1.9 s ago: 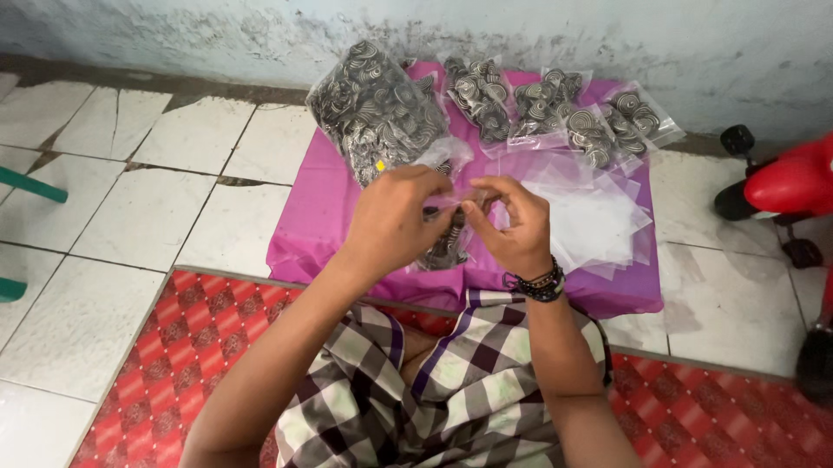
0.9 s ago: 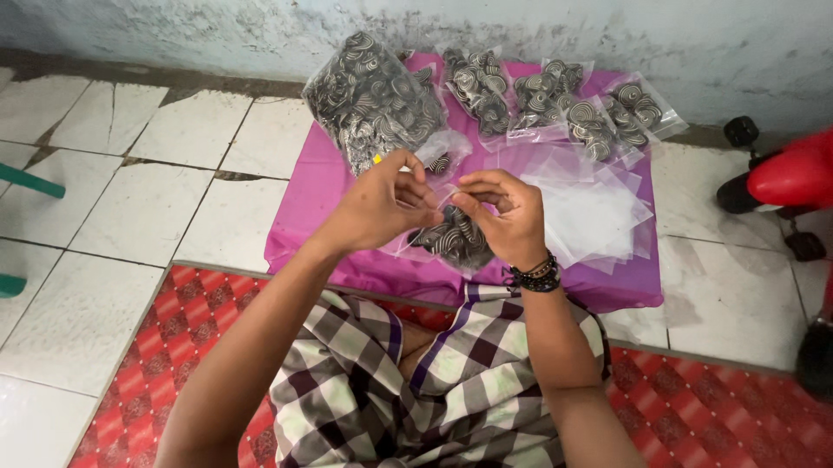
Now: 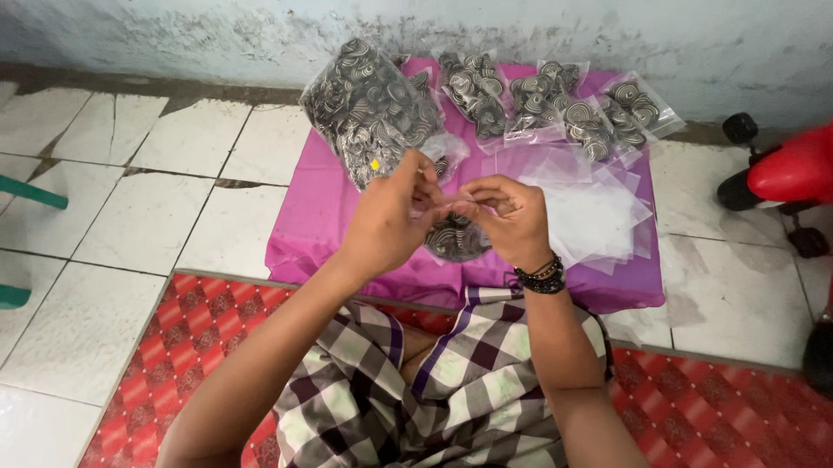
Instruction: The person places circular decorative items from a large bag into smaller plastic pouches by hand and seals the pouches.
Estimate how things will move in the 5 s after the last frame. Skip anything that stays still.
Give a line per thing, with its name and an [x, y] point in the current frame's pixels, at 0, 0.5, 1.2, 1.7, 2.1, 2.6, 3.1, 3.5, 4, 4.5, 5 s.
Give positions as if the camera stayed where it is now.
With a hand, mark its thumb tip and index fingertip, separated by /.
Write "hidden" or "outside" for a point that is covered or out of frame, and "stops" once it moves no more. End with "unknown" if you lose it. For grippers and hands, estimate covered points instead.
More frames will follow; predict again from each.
small clear pouch filled with striped discs: [454, 231] [458, 244] [457, 243] [446, 231] [405, 249] [401, 240] [411, 241] [408, 239] [402, 245] [399, 244] [402, 238]
left hand: [444, 218]/[433, 188] [431, 231]/[425, 204] [428, 237]/[422, 206] [415, 226]/[409, 195] [411, 232]/[407, 206] [417, 223]/[410, 187] [426, 216]/[418, 208] [418, 219]/[418, 211] [421, 213]/[419, 205] [414, 203]/[413, 198] [441, 199]/[431, 197]
right hand: [453, 207]/[462, 188] [442, 215]/[450, 199] [443, 222]/[453, 192] [455, 207]/[468, 179] [432, 230]/[431, 196] [428, 232]/[430, 199] [429, 228]/[434, 201] [419, 222]/[419, 213] [419, 213]/[420, 210] [426, 218]/[431, 215] [433, 220]/[438, 226]

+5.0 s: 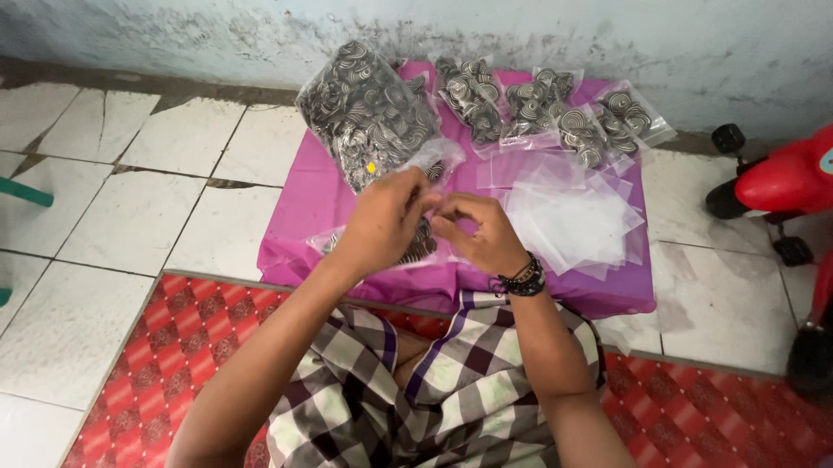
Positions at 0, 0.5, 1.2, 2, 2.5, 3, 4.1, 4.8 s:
small clear pouch filled with striped discs: [397, 242] [403, 266] [372, 244] [444, 263] [470, 218] [531, 107] [502, 93] [502, 93]
small clear zip pouch: [522, 169] [522, 169] [522, 169] [522, 169] [522, 169] [522, 169] [506, 131] [377, 284]
left hand: [437, 203]/[427, 201] [436, 208]/[426, 209] [396, 169]/[380, 178] [418, 252]/[413, 253] [325, 277]/[310, 250] [330, 285]/[314, 262] [328, 286]/[315, 269] [330, 281]/[362, 278]
right hand: [428, 224]/[433, 230] [428, 226]/[435, 237] [439, 230]/[440, 240] [426, 231]/[424, 233] [504, 181]/[506, 181] [521, 144]/[529, 136] [553, 146]/[550, 144] [380, 255]/[372, 246]

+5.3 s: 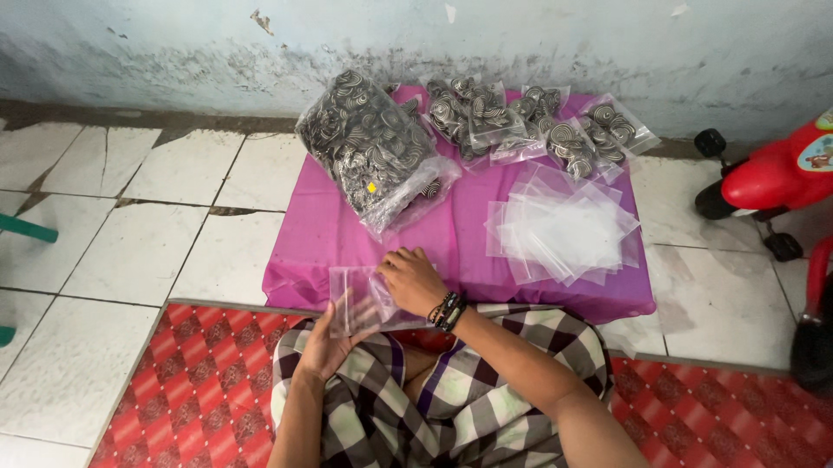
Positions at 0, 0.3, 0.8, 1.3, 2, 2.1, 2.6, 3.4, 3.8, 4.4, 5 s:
small clear zip pouch: [377, 300] [388, 306] [400, 299] [400, 314] [400, 341] [400, 342] [408, 337] [392, 334] [394, 357] [398, 428] [395, 370]
left hand: [326, 301]/[353, 286] [323, 296]/[363, 290] [347, 311]/[369, 306] [350, 308]/[366, 309] [365, 329]/[379, 321] [369, 331]/[389, 318] [381, 328]/[386, 321] [420, 378]/[415, 308] [407, 409]/[404, 352] outside/[405, 406] [325, 346]/[329, 330]
right hand: [386, 282]/[380, 276] [359, 313]/[336, 292] [365, 322]/[345, 299] [368, 322]/[353, 299] [373, 331]/[374, 320] [375, 343]/[376, 324] [379, 342]/[381, 325] [397, 344]/[414, 331] [421, 361]/[437, 352] [417, 442]/[416, 439] [441, 406]/[436, 401]

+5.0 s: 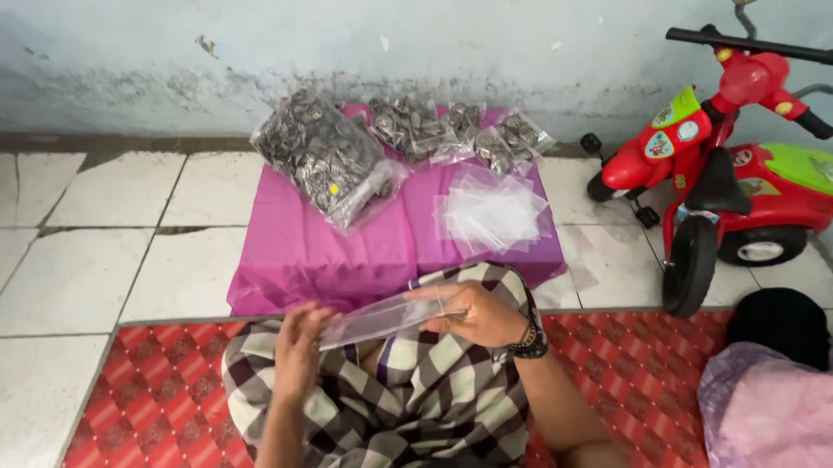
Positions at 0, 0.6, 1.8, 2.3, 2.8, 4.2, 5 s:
small clear zip pouch: [384, 319] [393, 289] [385, 282] [390, 273] [388, 287] [333, 273] [333, 267]
left hand: [317, 317]/[316, 306] [343, 301]/[346, 299] [342, 290]/[344, 282] [347, 286]/[313, 258] [379, 308]/[359, 260] [340, 299]/[307, 264] [343, 296]/[304, 264]
right hand: [427, 328]/[421, 331] [434, 299]/[417, 283] [425, 287]/[410, 280] [425, 276]/[411, 282] [404, 276]/[388, 279] [355, 214]/[364, 185] [359, 215]/[366, 213]

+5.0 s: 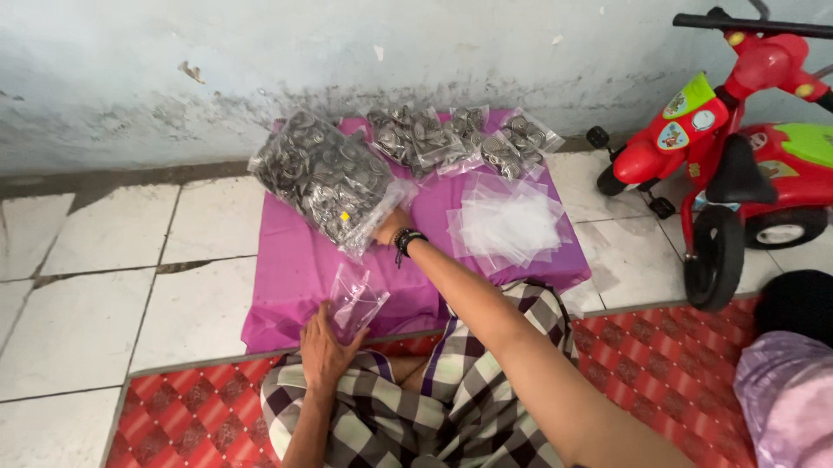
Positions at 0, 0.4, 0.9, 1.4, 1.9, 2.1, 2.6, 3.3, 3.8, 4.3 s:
small clear zip pouch: [354, 300] [354, 303] [360, 300] [351, 300] [356, 299] [344, 294] [358, 222] [380, 212] [400, 220] [392, 217]
handful of striped discs: hidden hidden hidden hidden [390, 221] [401, 218] [451, 183] [419, 177] [423, 182] [420, 175]
left hand: [367, 330]/[322, 300] [365, 331]/[322, 301] [365, 330]/[330, 301] [360, 330]/[323, 301] [357, 328]/[326, 298] [347, 319]/[313, 295] [359, 246]/[326, 220] [381, 241]/[346, 211] [409, 252]/[362, 220] [422, 251]/[353, 213]
right hand: [373, 239]/[379, 236] [363, 237]/[373, 215] [376, 217]/[381, 210] [374, 231]/[375, 228] [373, 225]/[375, 222] [382, 224]/[388, 220] [438, 184]/[445, 180] [412, 192]/[410, 171] [422, 210]/[407, 187] [415, 188]/[415, 188]

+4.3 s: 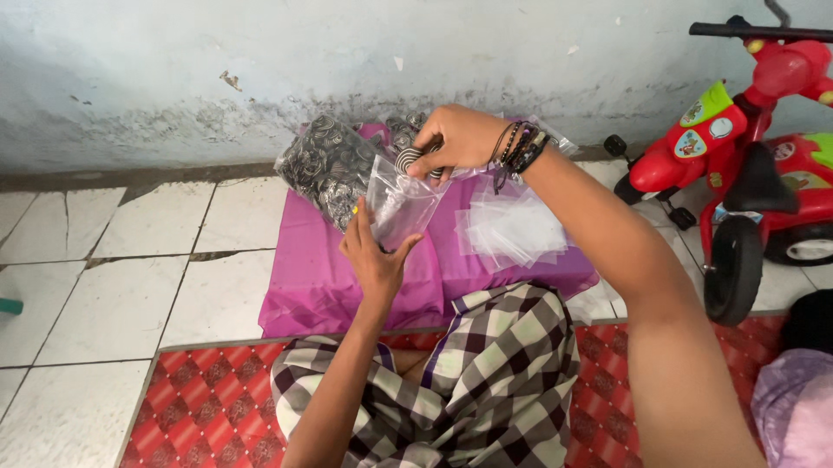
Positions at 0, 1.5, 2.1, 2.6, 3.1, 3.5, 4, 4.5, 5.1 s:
small clear zip pouch: [397, 204] [390, 215] [383, 258] [376, 251] [375, 251] [370, 242] [357, 242] [341, 301] [366, 288]
handful of striped discs: [419, 161] [385, 247] [381, 269] [376, 266] [380, 265] [373, 258] [366, 262] [347, 318] [362, 312]
handful of striped discs: hidden hidden hidden hidden hidden hidden [401, 213] [410, 212] [416, 259]
left hand: [425, 238]/[360, 199] [415, 241]/[359, 208] [408, 267]/[368, 247] [397, 264]/[357, 252] [404, 270]/[352, 254] [397, 264]/[352, 250] [393, 269]/[351, 253] [367, 321]/[323, 308] [379, 320]/[338, 297]
right hand: [414, 173]/[414, 174] [408, 144]/[407, 135] [393, 237]/[399, 224] [388, 230]/[397, 231] [383, 227]/[393, 230] [384, 227]/[386, 236] [395, 214]/[396, 218] [407, 213]/[403, 208] [409, 252]/[400, 235]

